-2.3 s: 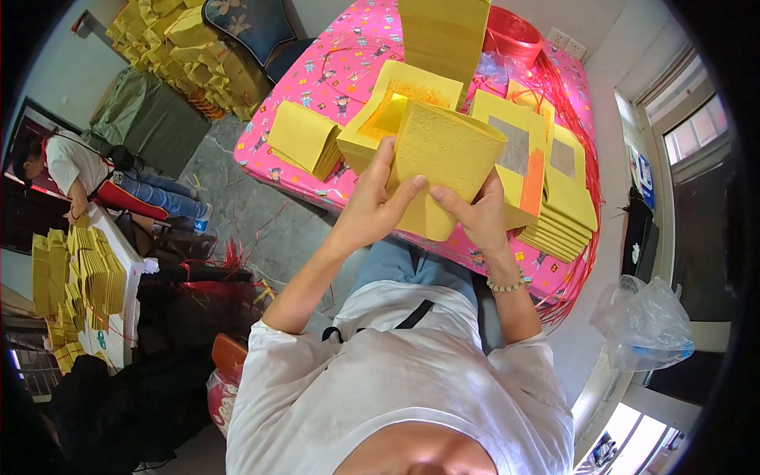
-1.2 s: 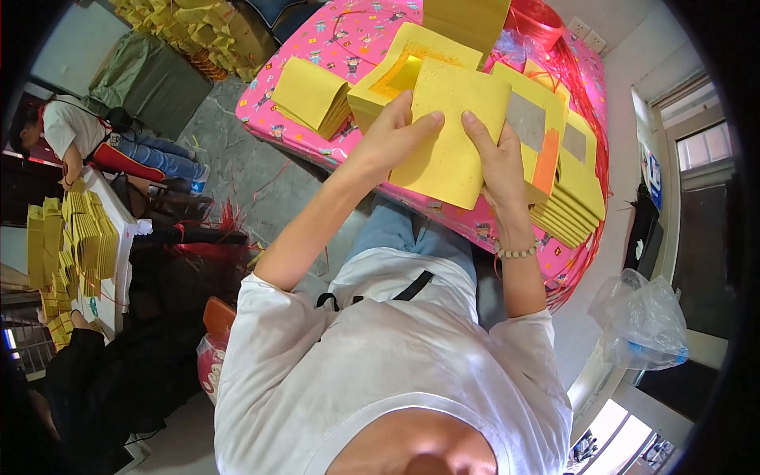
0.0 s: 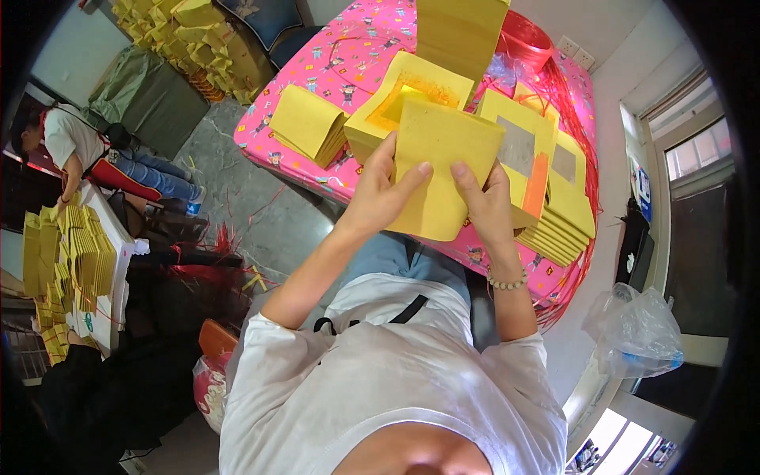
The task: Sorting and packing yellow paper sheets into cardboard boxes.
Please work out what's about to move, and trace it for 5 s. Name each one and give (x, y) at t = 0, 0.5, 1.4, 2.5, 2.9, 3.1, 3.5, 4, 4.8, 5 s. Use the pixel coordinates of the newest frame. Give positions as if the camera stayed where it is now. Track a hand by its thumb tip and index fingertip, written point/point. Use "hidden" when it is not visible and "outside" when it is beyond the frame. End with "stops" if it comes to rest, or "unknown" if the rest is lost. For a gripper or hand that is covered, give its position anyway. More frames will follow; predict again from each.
folded yellow paper: (442, 166) (423, 198) (334, 199) (289, 112) (296, 116) (300, 116) (307, 116) stops
left hand: (432, 166)/(427, 133) (411, 188)/(406, 156) (340, 199)/(331, 175) (295, 114)/(285, 114) (308, 120)/(271, 117) (312, 115)/(303, 89) (343, 114)/(329, 97) (338, 112)/(325, 93) (347, 114)/(349, 100) (377, 131)/(377, 117)
right hand: (457, 161)/(457, 144) (453, 165)/(447, 157) (383, 222)/(381, 217) (420, 236)/(415, 230) (421, 243)/(418, 235) (421, 245)/(418, 237) (439, 219)/(435, 212) (446, 177)/(449, 167) (431, 152)/(436, 151) (431, 151)/(436, 150)

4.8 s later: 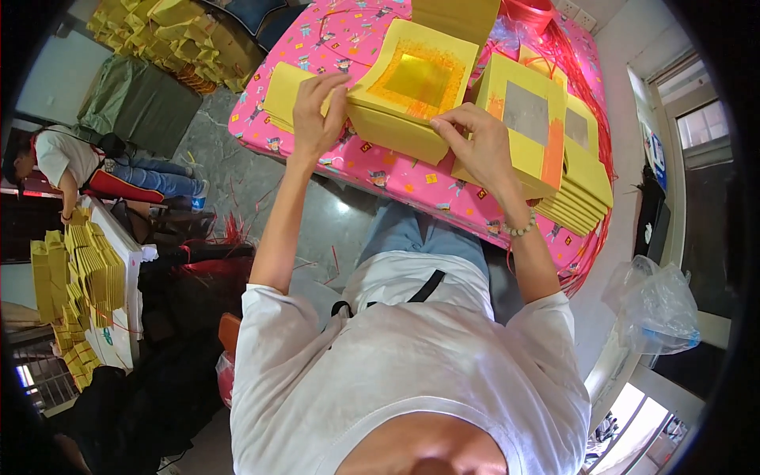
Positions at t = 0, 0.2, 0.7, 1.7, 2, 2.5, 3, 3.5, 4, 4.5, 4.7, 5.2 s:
yellow paper with gold foil: (418, 74) (420, 73) (420, 74) (445, 73) (459, 98) (453, 132) (461, 141) (465, 136) (466, 127) (458, 145) (453, 153) (417, 184)
left hand: (344, 91)/(344, 76) (378, 106)/(377, 91) (383, 106)/(380, 101) (407, 95)/(407, 84) (424, 114)/(414, 100) (436, 138)/(425, 99) (436, 144)/(433, 113) (450, 116)/(450, 100) (456, 107)/(456, 102) (447, 137)/(439, 107) (439, 148)/(431, 118) (402, 178)/(396, 144)
right hand: (440, 124)/(444, 123) (439, 123)/(443, 121) (436, 120)/(442, 121) (469, 110)/(493, 79) (450, 143)/(462, 99) (459, 160)/(462, 124) (465, 164)/(466, 134) (478, 136)/(474, 121) (484, 119)/(473, 109) (482, 137)/(470, 127) (485, 134)/(473, 122) (450, 173)/(441, 166)

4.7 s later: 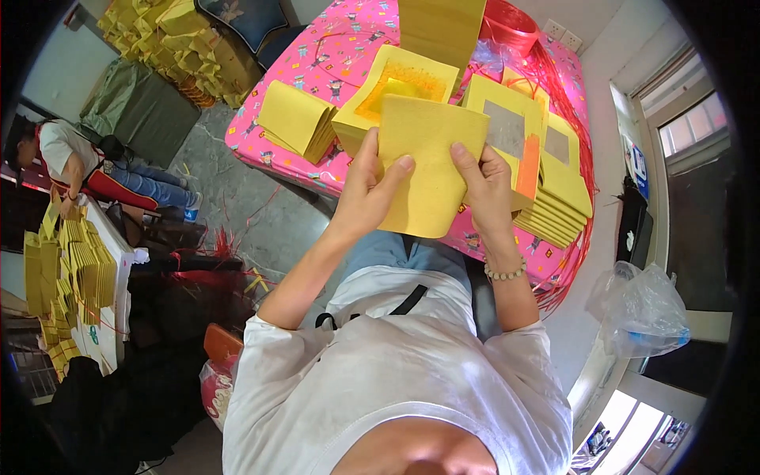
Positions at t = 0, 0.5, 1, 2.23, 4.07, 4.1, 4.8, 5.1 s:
yellow paper with gold foil: (427, 164) (394, 193) (349, 203) (289, 111) stops
yellow paper with gold foil: hidden (398, 97) (398, 97) (398, 97) (398, 94) (398, 94) (404, 84) (411, 76)
left hand: (413, 159)/(407, 132) (380, 186)/(375, 156) (338, 200)/(330, 174) (278, 115)/(271, 111) (318, 107)/(305, 87) (316, 106)/(304, 87) (367, 108)/(367, 75) (383, 100)/(392, 91)
right hand: (456, 145)/(447, 136) (424, 182)/(417, 178) (382, 214)/(382, 215) (409, 211)/(406, 203) (418, 134)/(422, 137) (418, 133)/(422, 136) (421, 118)/(425, 117) (433, 110)/(446, 92)

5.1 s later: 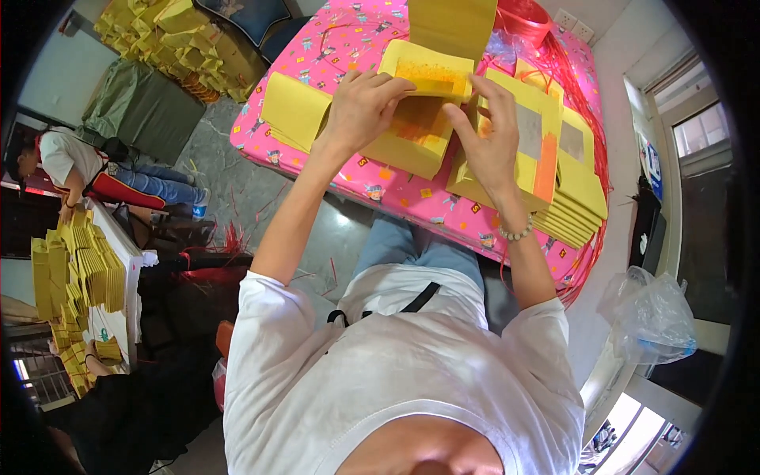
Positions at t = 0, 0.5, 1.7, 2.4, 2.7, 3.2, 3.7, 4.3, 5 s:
yellow paper with gold foil: (427, 71) (447, 111) (435, 159) (435, 152) (419, 184) (385, 225) (375, 230) (337, 202) (307, 110)
left hand: (399, 96)/(409, 87) (425, 132)/(425, 114) (422, 155)/(419, 131) (422, 148)/(415, 123) (403, 193)/(389, 154) (369, 229)/(357, 202) unknown
right hand: (453, 110)/(467, 90) (450, 152)/(468, 97) (455, 153)/(442, 143) (452, 148)/(441, 137) (438, 185)/(429, 169) (404, 198)/(401, 192) (399, 228)/(397, 225) (374, 213)/(376, 207) (327, 96)/(342, 91)

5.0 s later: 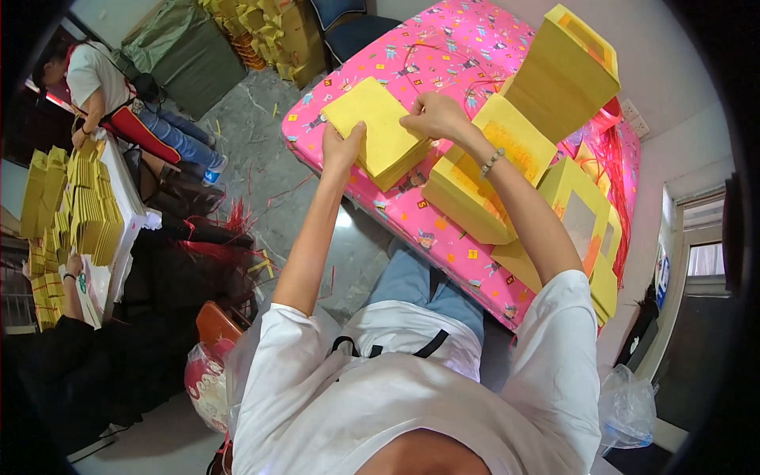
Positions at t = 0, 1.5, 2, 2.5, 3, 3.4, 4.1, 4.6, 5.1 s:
stack of folded yellow papers: (379, 137) (357, 158) (375, 130) (541, 175) (599, 236) (597, 245) (596, 254) (593, 248) (646, 198)
stack of folded yellow papers with silver foil: (606, 279) (606, 279) (606, 279) (606, 279) (606, 279) (606, 279) (587, 285) (610, 298) (655, 283)
left hand: (363, 122)/(353, 117) (345, 164)/(345, 164) (335, 138)/(350, 122) (494, 142)/(512, 142) (577, 207)/(578, 201) (582, 218)/(581, 216) (585, 240)/(583, 233) (582, 226)/(580, 223) (595, 132)/(621, 150)
right hand: (407, 122)/(421, 122) (379, 162)/(381, 155) (379, 121)/(397, 95) (535, 148)/(564, 117) (640, 302)/(638, 292) (594, 320)/(579, 315) (582, 287)/(563, 305) (602, 292)/(599, 311) (643, 242)/(634, 230)

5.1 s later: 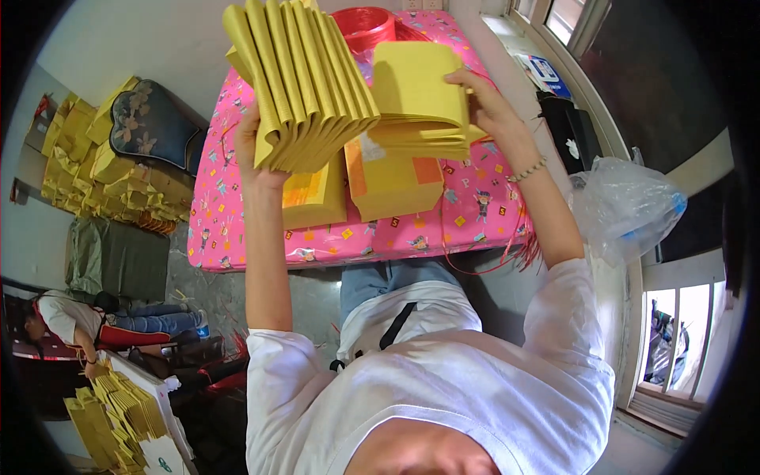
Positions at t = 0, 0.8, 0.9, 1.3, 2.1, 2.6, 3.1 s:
stack of folded yellow papers: (303, 85) (345, 96) (359, 113) (376, 122) (398, 107) (383, 56) (379, 73)
stack of folded yellow papers with silver foil: (420, 97) (389, 142) (388, 162) (388, 162) (388, 162) (359, 156) (365, 170)
left hand: (245, 109)/(277, 85) (307, 90)/(327, 85) (324, 98)/(344, 93) (355, 102)/(368, 99) (318, 74)/(334, 89) (350, 124)/(346, 108) (358, 120)/(354, 99)
right hand: (446, 78)/(444, 78) (404, 93)/(402, 98) (413, 69)/(407, 75) (370, 71)/(356, 56) (401, 86)/(400, 87) (421, 24)/(410, 41) (410, 60)/(404, 74)

